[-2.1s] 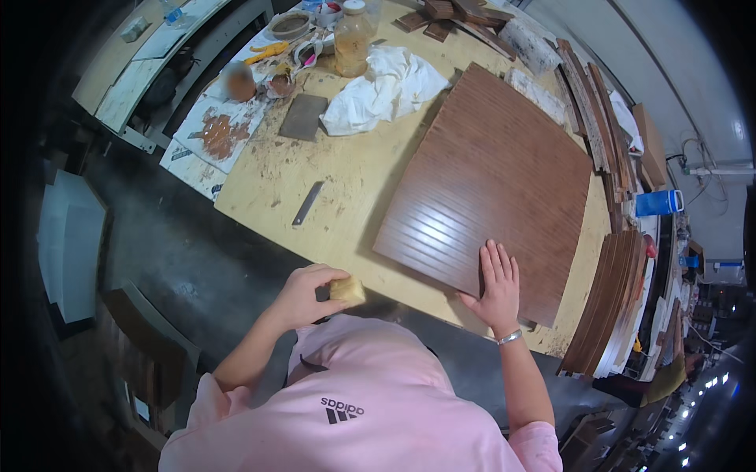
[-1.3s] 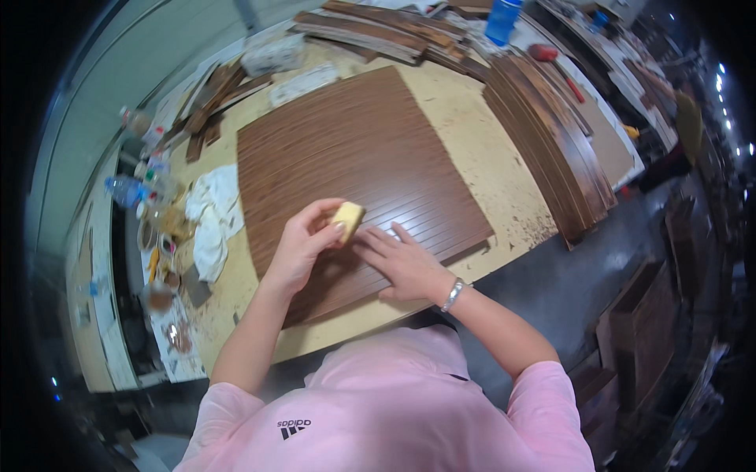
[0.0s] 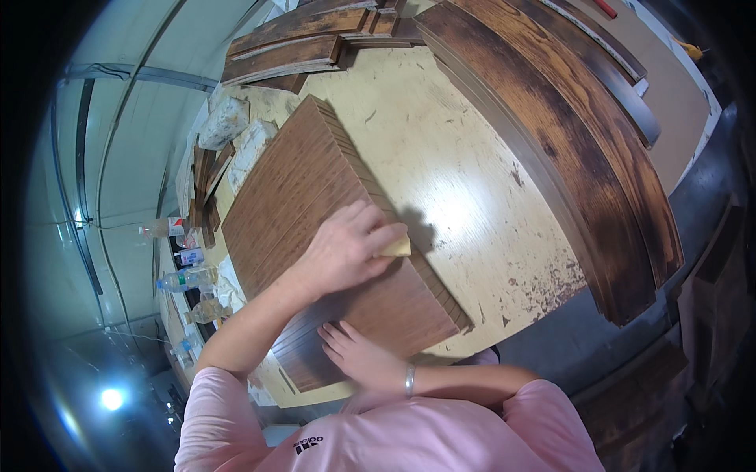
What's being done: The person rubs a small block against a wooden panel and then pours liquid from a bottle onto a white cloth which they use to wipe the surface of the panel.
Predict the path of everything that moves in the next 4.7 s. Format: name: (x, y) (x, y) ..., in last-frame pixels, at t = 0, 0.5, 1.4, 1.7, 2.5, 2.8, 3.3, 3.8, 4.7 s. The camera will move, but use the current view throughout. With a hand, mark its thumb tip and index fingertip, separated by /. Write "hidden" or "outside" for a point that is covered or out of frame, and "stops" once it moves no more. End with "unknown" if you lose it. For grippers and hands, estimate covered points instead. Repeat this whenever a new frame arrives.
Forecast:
small yellow sanding block: (396, 245) (307, 89) (416, 332) (273, 311) (259, 376) stops
white cloth: (229, 287) (229, 287) (229, 287) (229, 287) (229, 287) (237, 291) (225, 277) (229, 315) (243, 241)
left hand: (382, 244)/(394, 218) (303, 96)/(304, 78) (419, 346)/(429, 312) (283, 318)/(275, 308) (254, 296)/(234, 290) (240, 299)/(237, 296) (234, 286)/(235, 282) (235, 312)/(224, 303) (235, 234)/(235, 225)
right hand: (345, 364)/(328, 343) (345, 370)/(330, 345) (352, 359)/(338, 338) (371, 366)/(342, 331) (385, 359)/(348, 327) (380, 365)/(347, 332) (378, 367)/(350, 335) (350, 335)/(330, 298) (332, 95)/(343, 73)

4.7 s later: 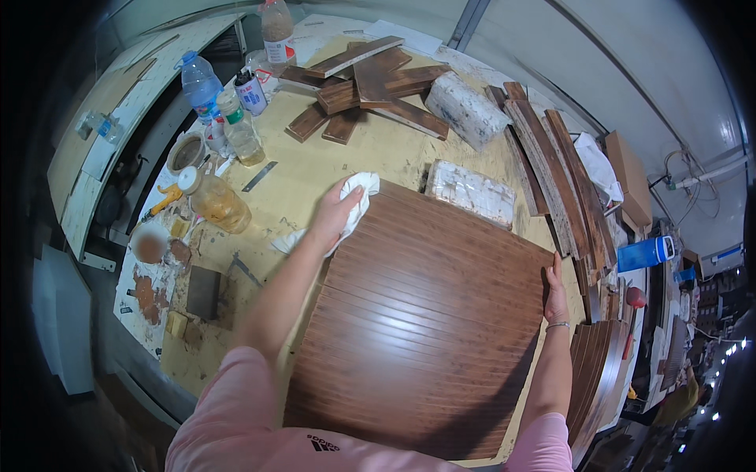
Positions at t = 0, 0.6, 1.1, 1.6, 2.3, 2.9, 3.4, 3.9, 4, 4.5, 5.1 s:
white cloth: (352, 203) (331, 300) (356, 243) (305, 322) (314, 335) (319, 458) (448, 415) (478, 440) (497, 380) (525, 367) (547, 235)
left hand: (359, 189)/(362, 177) (319, 332)/(332, 331) (353, 251)/(368, 234) (298, 320)/(302, 292) (316, 355)/(321, 344) outside (427, 412)/(451, 378) (489, 426)/(500, 429) (509, 373)/(519, 371) (517, 383)/(526, 380) (543, 241)/(553, 244)
right hand: (550, 265)/(555, 252) (482, 237)/(511, 217) (408, 377)/(430, 316) (387, 446)/(406, 408) (390, 440)/(411, 406) (387, 441)/(410, 407) (378, 443)/(395, 412) (363, 448)/(376, 408) (367, 443)/(378, 410) (385, 434)/(383, 410) (372, 442)/(372, 416)

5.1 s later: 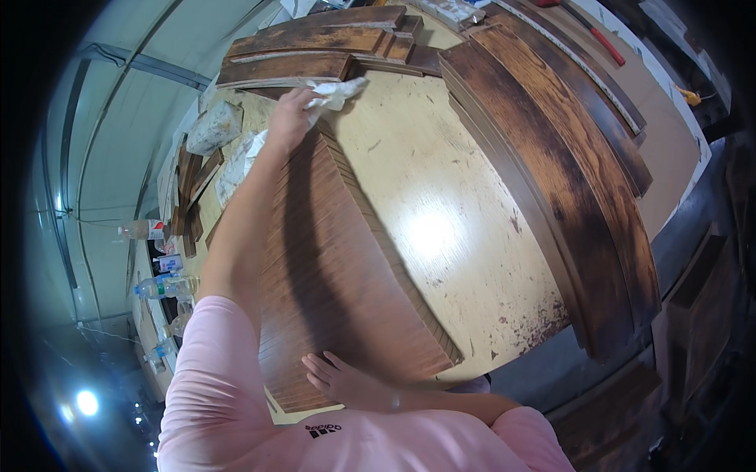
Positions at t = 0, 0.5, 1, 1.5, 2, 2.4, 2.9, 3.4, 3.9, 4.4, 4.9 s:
white cloth: (328, 96) (363, 115) (445, 221) (432, 298) (252, 343) (123, 425) (215, 285) stops
left hand: (312, 114)/(322, 101) (332, 90)/(340, 82) (427, 246)/(441, 235) (422, 342)/(442, 326) (212, 360)/(216, 341) (142, 469)/(134, 463) (249, 312)/(245, 307) (264, 331)/(252, 318) (264, 317)/(238, 304) (265, 303)/(246, 287) (261, 299)/(245, 287)
right hand: (329, 393)/(312, 372) (334, 389)/(315, 368) (333, 386)/(314, 365) (341, 391)/(311, 364) (352, 387)/(308, 358) (358, 393)/(322, 364) (356, 393)/(325, 363) (351, 396)/(321, 367) (347, 388)/(321, 356) (350, 309)/(330, 268) (346, 303)/(331, 264)

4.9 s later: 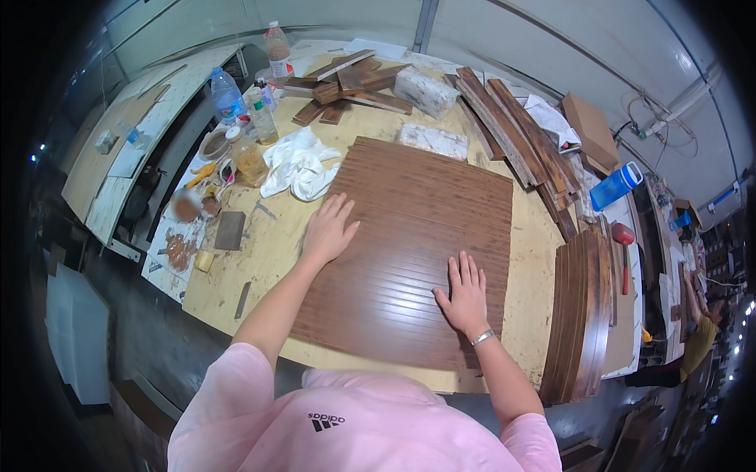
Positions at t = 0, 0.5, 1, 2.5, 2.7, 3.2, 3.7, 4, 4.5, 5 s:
white cloth: (299, 164) (299, 164) (298, 165) (323, 242) (276, 224) (251, 182) (276, 190) (317, 218) (289, 237) (279, 235)
white-capped bottle of amber liquid: (247, 157) (247, 157) (247, 157) (247, 157) (247, 157) (247, 157) (247, 157) (247, 157) (247, 157) (262, 143)
left hand: (354, 224)/(349, 201) (352, 225)/(351, 205) (305, 189)/(306, 178) (301, 232)/(299, 229) (271, 170)/(270, 173) (240, 93)/(238, 100) (263, 130)/(267, 121) (308, 237)/(318, 225) (263, 235)/(276, 222) (248, 214)/(261, 206)
right hand: (437, 290)/(454, 259) (439, 291)/(456, 261) (442, 292)/(457, 260) (343, 223)/(331, 216) (349, 239)/(339, 219) (297, 205)/(294, 202) (326, 168)/(317, 161) (351, 160)/(343, 157) (263, 161)/(274, 144) (253, 149)/(258, 140)

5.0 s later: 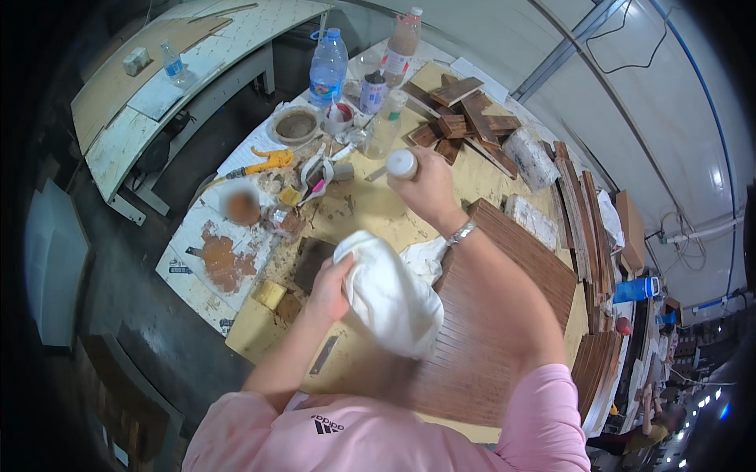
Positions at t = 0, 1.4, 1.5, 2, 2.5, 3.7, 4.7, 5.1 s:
white cloth: (390, 291) (370, 264) (368, 267) (397, 319) (483, 348) (473, 359) (421, 346) (467, 348)
white-capped bottle of amber liquid: (404, 177) (405, 192) (418, 188) (416, 209) stops
left hand: (351, 253)/(366, 246) (353, 239)/(366, 224) (353, 247)/(366, 230) (426, 380)/(457, 355) (504, 423)/(526, 419) (503, 432)/(526, 417) (474, 416)/(494, 393) (511, 419)/(532, 399)
right hand: (389, 179)/(396, 168) (395, 195)/(406, 189) (397, 182)/(404, 179) (512, 298)/(534, 262) (496, 427)/(524, 401) (489, 418)/(521, 397) stops

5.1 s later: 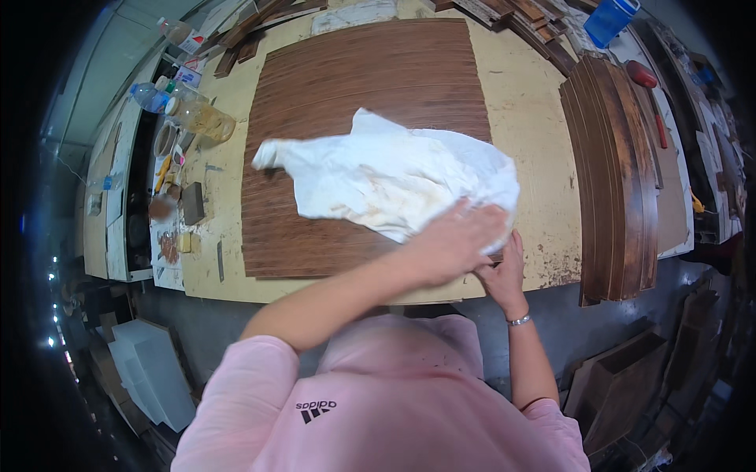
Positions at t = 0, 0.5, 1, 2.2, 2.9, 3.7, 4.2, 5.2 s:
white cloth: (396, 183) (384, 115) (406, 128) (318, 160) (316, 175) (272, 194) (260, 198) (272, 189)
dark grey sanding pad: (193, 203) (193, 203) (193, 203) (193, 203) (205, 215) (191, 156) stops
left hand: (477, 254)/(495, 210) (450, 172)/(463, 141) (488, 205)/(507, 183) (380, 193)/(388, 159) (209, 231)/(210, 231) (278, 185)/(283, 170) (284, 181)/(276, 166) (301, 212)/(315, 198)
right hand: (467, 266)/(499, 219) (466, 266)/(502, 213) (463, 267)/(502, 214) (457, 170)/(474, 125) (468, 170)/(476, 124) (465, 168)/(477, 122) (456, 167)/(471, 123) (389, 270)/(391, 199)

